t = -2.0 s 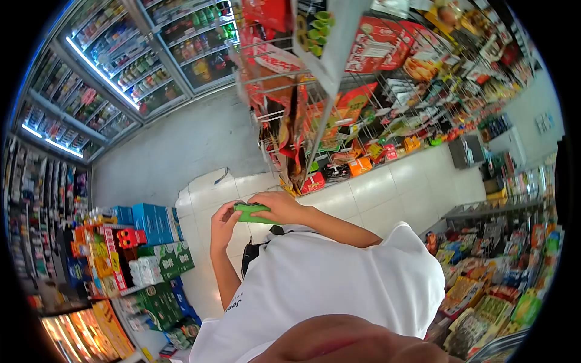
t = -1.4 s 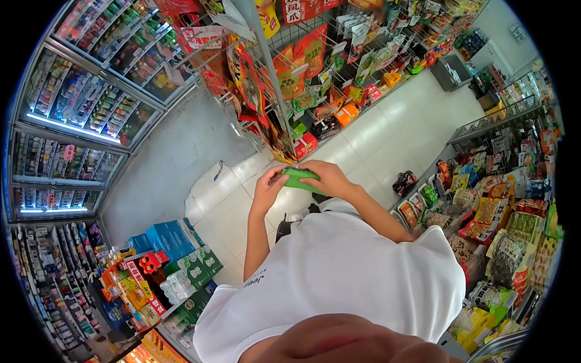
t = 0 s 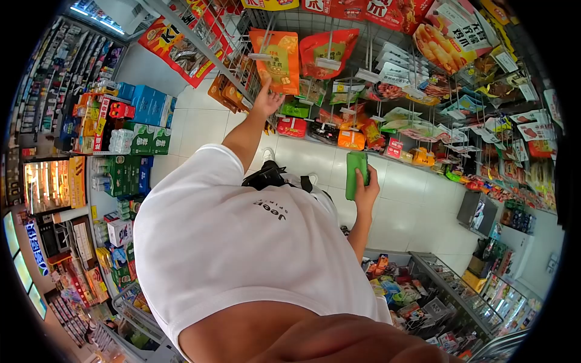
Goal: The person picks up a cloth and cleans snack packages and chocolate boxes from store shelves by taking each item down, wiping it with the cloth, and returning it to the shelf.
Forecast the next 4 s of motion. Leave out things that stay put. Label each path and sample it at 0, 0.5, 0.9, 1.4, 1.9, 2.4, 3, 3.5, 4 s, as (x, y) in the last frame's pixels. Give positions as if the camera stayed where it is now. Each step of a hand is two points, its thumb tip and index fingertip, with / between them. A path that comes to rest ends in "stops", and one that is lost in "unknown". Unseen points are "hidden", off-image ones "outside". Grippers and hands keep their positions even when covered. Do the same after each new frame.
green cleaning cloth: (357, 174) (347, 167) (338, 160) (359, 168) (293, 135) (338, 108) (310, 129) (298, 140) (291, 149)
orange fish tofu snack pouch: (277, 62) (274, 80) (274, 89) (280, 132) (315, 126) (315, 141) (317, 138) (302, 126) (297, 127)
left hand: (270, 79)/(273, 86) (268, 107)/(269, 102) (273, 103)/(276, 99) (274, 146)/(277, 137) (305, 154)/(307, 137) (309, 158)/(312, 139) (302, 151)/(312, 138) (277, 118)/(304, 122) (276, 125)/(297, 125)
right hand: (359, 171)/(365, 166) (348, 162)/(354, 155) (340, 156)/(346, 149) (366, 162)/(368, 162) (306, 145)/(299, 129) (342, 121)/(343, 102) (322, 143)/(316, 123) (303, 157)/(297, 139) (303, 163)/(292, 146)

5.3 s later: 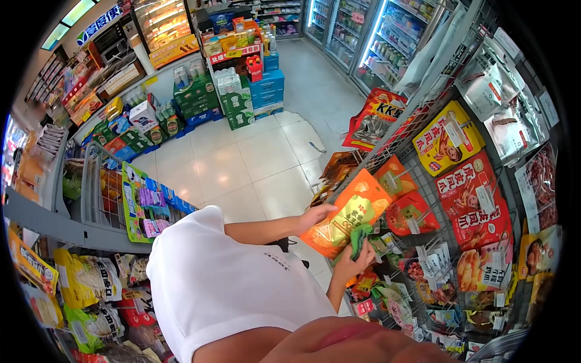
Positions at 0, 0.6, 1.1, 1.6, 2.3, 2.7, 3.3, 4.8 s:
green cleaning cloth: (360, 240) (361, 239) (359, 222) (353, 227) (287, 194) (301, 193) (333, 242) (376, 267)
orange fish tofu snack pouch: (349, 216) (360, 214) (340, 194) (336, 193) (333, 180) (325, 187) (342, 222) (378, 195)
left hand: (335, 208)/(349, 216) (342, 220)/(363, 202) (327, 210)/(343, 179) (322, 206)/(332, 176) (320, 171)/(334, 185) (318, 170)/(331, 189) (334, 227)/(352, 223) (379, 209)/(374, 175)
right hand: (349, 247)/(361, 236) (357, 240)/(369, 236) (351, 222)/(364, 214) (346, 229)/(364, 218) (288, 211)/(290, 189) (295, 209)/(302, 190) (340, 239)/(356, 241) (385, 264)/(388, 260)

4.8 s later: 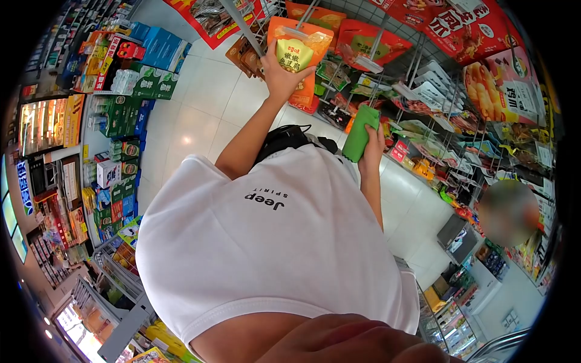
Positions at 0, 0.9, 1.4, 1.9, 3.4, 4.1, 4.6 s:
green cleaning cloth: (360, 133) (370, 140) (373, 146) (338, 128) (88, 143) (83, 216) (91, 244)
orange fish tofu snack pouch: (295, 59) (307, 47) (317, 30) (308, 30) hidden hidden hidden
left hand: (314, 70)/(273, 42) (324, 59)/(286, 33) (328, 42)/(292, 22) (250, 122)/(250, 121) (165, 181)/(169, 178) (140, 210)/(142, 207) (132, 211)/(134, 209)
right hand: (368, 126)/(369, 117) (378, 134)/(380, 123) (381, 139)/(382, 131) (342, 120)/(341, 110) (82, 143)/(86, 145) (81, 220)/(83, 221) (90, 249)/(93, 249)

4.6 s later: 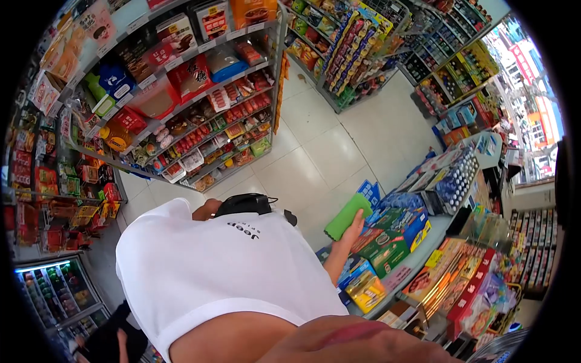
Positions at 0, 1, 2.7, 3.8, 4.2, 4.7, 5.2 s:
green cleaning cloth: (348, 217) (398, 91) outside outside outside outside outside
left hand: (224, 207)/(224, 208) (307, 111)/(306, 114) (286, 69)/(283, 72) outside outside outside outside
right hand: (361, 210)/(357, 204) (405, 85)/(398, 87) outside outside outside outside outside

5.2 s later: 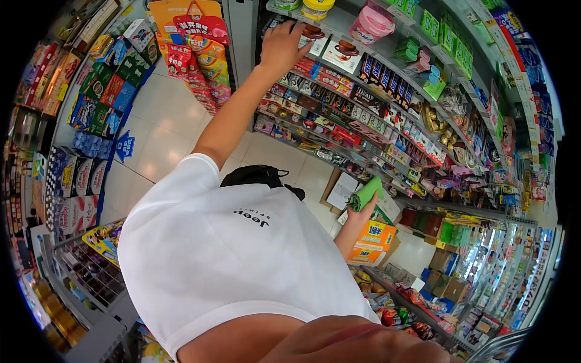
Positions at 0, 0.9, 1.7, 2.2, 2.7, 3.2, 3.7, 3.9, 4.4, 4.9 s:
green cleaning cloth: (365, 194) (355, 194) (367, 151) (349, 121) (341, 117) (301, 136) (310, 142) (324, 135) (329, 98) (288, 128)
blue and white Dove chocolate box: (312, 37) (312, 37) (302, 107) (322, 133) (336, 120) (328, 104) (324, 113) (320, 118) (309, 116) (307, 96)
left hand: (309, 42)/(303, 25) (311, 37)/(297, 20) (287, 123)/(290, 99) (309, 155)/(316, 115) (314, 116)/(329, 106) (305, 101)/(321, 92) (306, 117)/(318, 104) (307, 131)/(320, 107) (304, 123)/(310, 97) (292, 97)/(312, 97)
right hand: (377, 191)/(371, 187) (367, 192)/(361, 184) (372, 151)/(376, 144) (341, 139)/(351, 118) (340, 137)/(345, 114) (309, 151)/(308, 129) (308, 156)/(315, 134) (322, 146)/(332, 125) (328, 119)/(327, 92) (293, 149)/(282, 127)

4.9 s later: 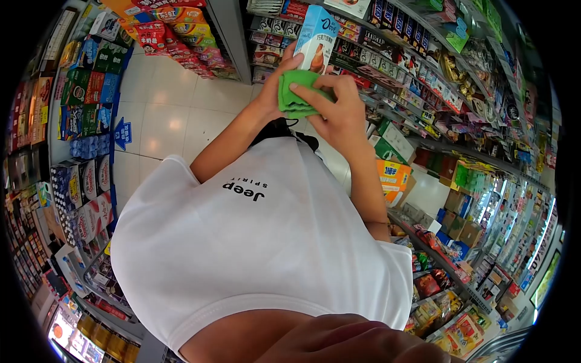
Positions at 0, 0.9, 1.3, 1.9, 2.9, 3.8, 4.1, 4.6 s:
green cleaning cloth: (300, 93) (339, 112) (333, 114) (352, 91) (363, 113) (399, 100) (360, 94) (341, 98)
blue and white Dove chocolate box: (314, 50) (314, 66) (311, 69) (310, 73) (319, 63) (339, 82) (320, 95) (310, 91)
left hand: (297, 54)/(320, 50) (304, 65)/(315, 63) (299, 66)/(317, 66) (296, 63)/(313, 61) (300, 58)/(320, 55) (323, 102)/(321, 79) (306, 103)/(316, 80) (300, 99)/(306, 76)
right hand: (308, 117)/(293, 95) (345, 122)/(347, 95) (340, 122)/(335, 99) (350, 103)/(360, 83) (362, 114)/(374, 100) (395, 112)/(409, 91) (361, 110)/(362, 85) (347, 109)/(350, 85)

